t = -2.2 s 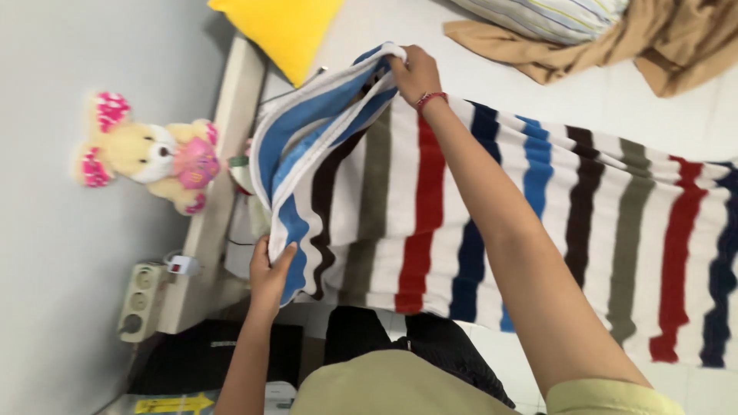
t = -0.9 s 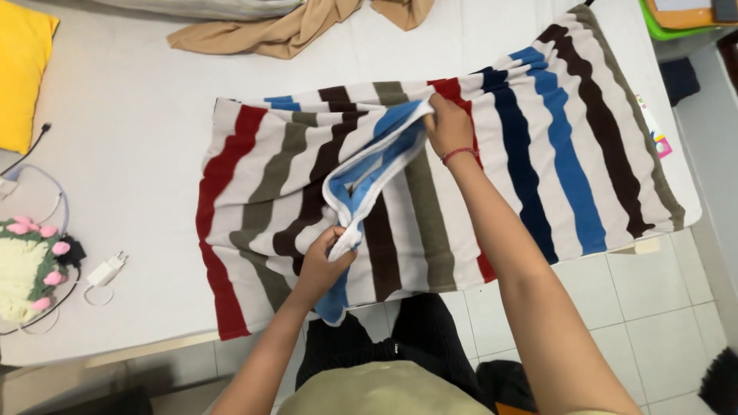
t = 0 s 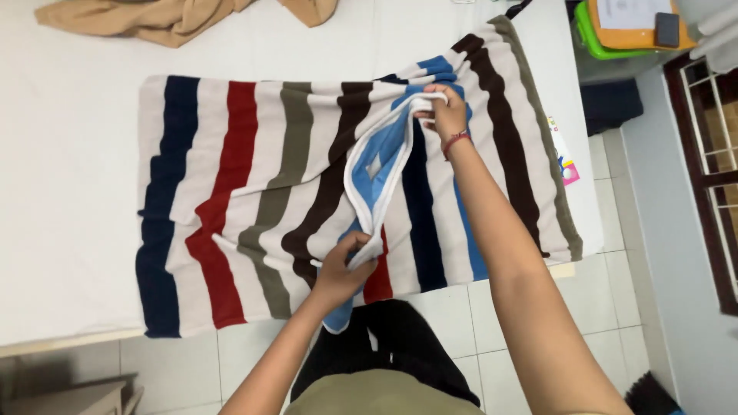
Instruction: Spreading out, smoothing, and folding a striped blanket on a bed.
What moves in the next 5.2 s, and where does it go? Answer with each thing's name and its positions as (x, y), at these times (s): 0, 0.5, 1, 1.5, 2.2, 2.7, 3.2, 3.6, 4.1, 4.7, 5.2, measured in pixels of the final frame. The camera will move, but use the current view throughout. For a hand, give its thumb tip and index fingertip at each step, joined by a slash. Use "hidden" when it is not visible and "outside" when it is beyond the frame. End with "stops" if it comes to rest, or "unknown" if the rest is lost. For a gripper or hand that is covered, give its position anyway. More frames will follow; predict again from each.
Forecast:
striped blanket: (340, 198) (355, 182) (408, 158) (422, 142) (398, 154) (392, 164) (398, 174) (420, 167) (395, 161) (404, 165) (394, 169)
left hand: (374, 259)/(375, 253) (464, 223)/(461, 221) (594, 174)/(589, 163) (616, 181)/(615, 167) (558, 197)/(565, 182) (518, 232)/(514, 219) (512, 274)/(516, 261) (535, 275)/(528, 260) (523, 289)/(511, 270) (514, 292)/(509, 277) (517, 282)/(509, 264)
right hand: (435, 100)/(426, 91) (507, 55)/(504, 45) (575, 4)/outside outside (560, 141)/(556, 133) (545, 204)/(559, 218) (579, 231)/(582, 219) (619, 223)/(616, 211) (551, 246)/(554, 247) (576, 240)/(573, 233) (552, 251)/(557, 250)

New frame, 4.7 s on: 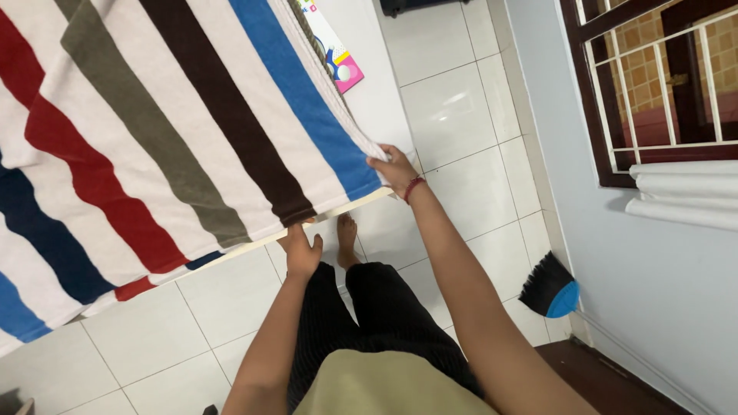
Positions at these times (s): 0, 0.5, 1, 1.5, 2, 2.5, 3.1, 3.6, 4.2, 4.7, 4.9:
striped blanket: (63, 115) (63, 122) (49, 127) (56, 130) (49, 140) (70, 129) (99, 124) stops
left hand: (316, 236)/(308, 220) (304, 228)/(295, 208) (296, 227)/(259, 206) (221, 256)/(225, 230) (237, 260)/(199, 263) (272, 256)/(264, 239) (177, 295)/(156, 291) outside outside outside outside
right hand: (366, 159)/(376, 148) (367, 174)/(381, 169) (359, 162)/(354, 163) (334, 122)/(325, 105) (324, 123)/(316, 107) (386, 168)/(378, 159) (197, 228)/(180, 224) (49, 310)/(46, 301) outside outside outside

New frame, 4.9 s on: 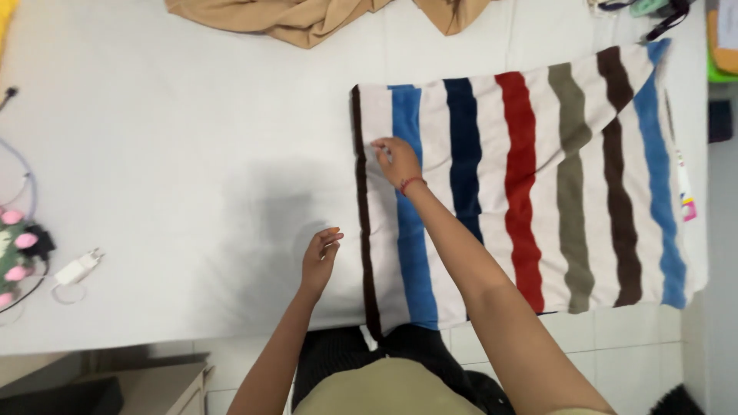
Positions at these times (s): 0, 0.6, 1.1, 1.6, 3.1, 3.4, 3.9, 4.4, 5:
striped blanket: (521, 187) (521, 196) (522, 187) (520, 173) (503, 173) (505, 180) (500, 187) (485, 192) (478, 190)
left hand: (336, 245)/(336, 229) (343, 207)/(344, 196) (354, 181)/(352, 172) (382, 197)/(386, 190) (367, 282)/(347, 256) (372, 309)/(355, 277) (373, 349)/(368, 322) (434, 336)/(440, 320) (432, 324)/(434, 307)
right hand: (376, 150)/(372, 144) (370, 135)/(365, 122) (368, 92)/(370, 87) (351, 24)/(358, 28) (395, 173)/(407, 148) (398, 272)/(408, 245) (451, 307)/(457, 288) (533, 280)/(524, 283) (524, 288)/(523, 297)

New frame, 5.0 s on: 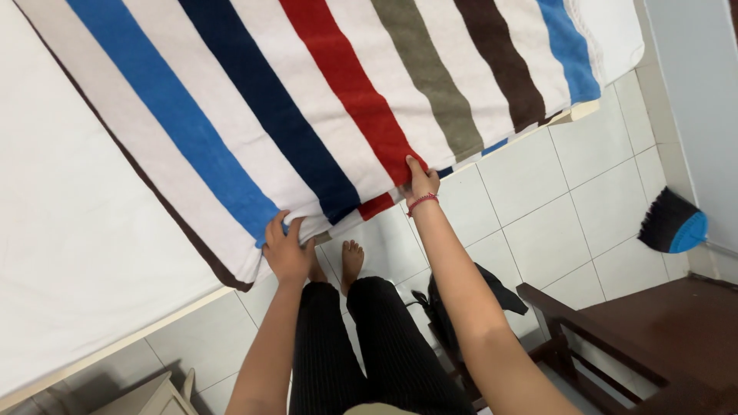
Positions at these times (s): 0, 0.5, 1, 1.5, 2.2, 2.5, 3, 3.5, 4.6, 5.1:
striped blanket: (334, 63) (326, 54) (327, 57) (310, 25) outside outside outside (308, 13) outside outside
left hand: (310, 241)/(304, 222) (292, 249)/(296, 238) (297, 274)/(299, 263) (339, 225)/(337, 198) (414, 138)/(406, 102) (506, 84)/(492, 47) (527, 65)/(517, 44) (510, 27)/outside outside outside
right hand: (405, 153)/(419, 166) (413, 160)/(429, 163) (420, 192)/(449, 176) (342, 175)/(340, 144) (428, 64)/(436, 28) (494, 21)/outside outside outside outside outside

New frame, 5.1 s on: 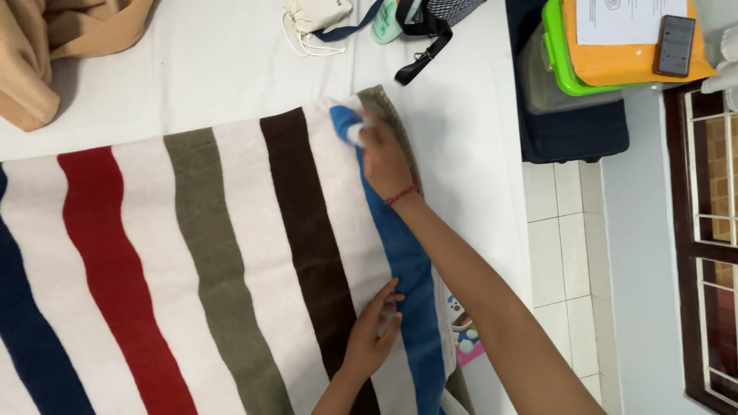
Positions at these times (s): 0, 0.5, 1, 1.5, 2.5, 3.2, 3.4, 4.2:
striped blanket: (133, 311) (136, 311) (148, 326) (169, 379) outside outside outside outside
left hand: (400, 313)/(394, 280) (414, 320)/(412, 288) (446, 358)/(452, 322) (469, 404)/(450, 360) outside outside outside outside
right hand: (368, 139)/(357, 133) (392, 80)/(389, 78) (397, 180)/(418, 161) (424, 243)/(430, 230) outside/(469, 408) outside outside outside

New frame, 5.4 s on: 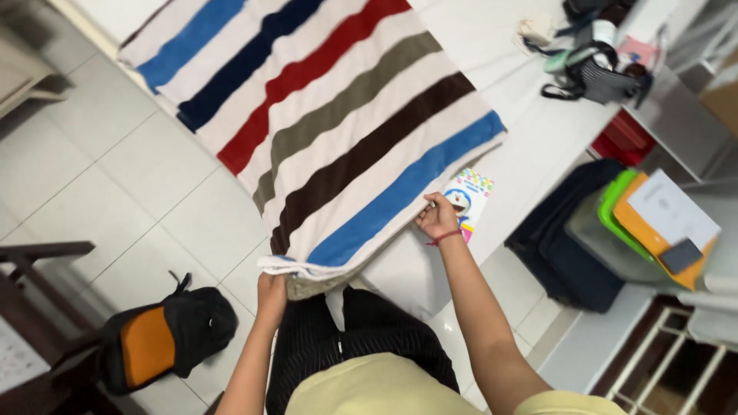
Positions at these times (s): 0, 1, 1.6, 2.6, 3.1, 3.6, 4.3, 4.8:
striped blanket: (311, 98) (330, 127) (330, 152) (368, 161) (395, 196) (425, 245) (408, 188) (342, 120)
left hand: (284, 262)/(287, 256) (309, 275)/(310, 281) (310, 334)/(271, 312) (393, 338)/(344, 337) (381, 401)/(350, 395) outside (290, 318)/(273, 319) (212, 175)/(199, 184)
right hand: (424, 195)/(424, 194) (517, 212)/(517, 208) (449, 252)/(448, 249) (507, 199)/(496, 201) (555, 206)/(561, 193) (598, 272)/(589, 265) (561, 96)/(541, 104) (467, 22)/(456, 35)

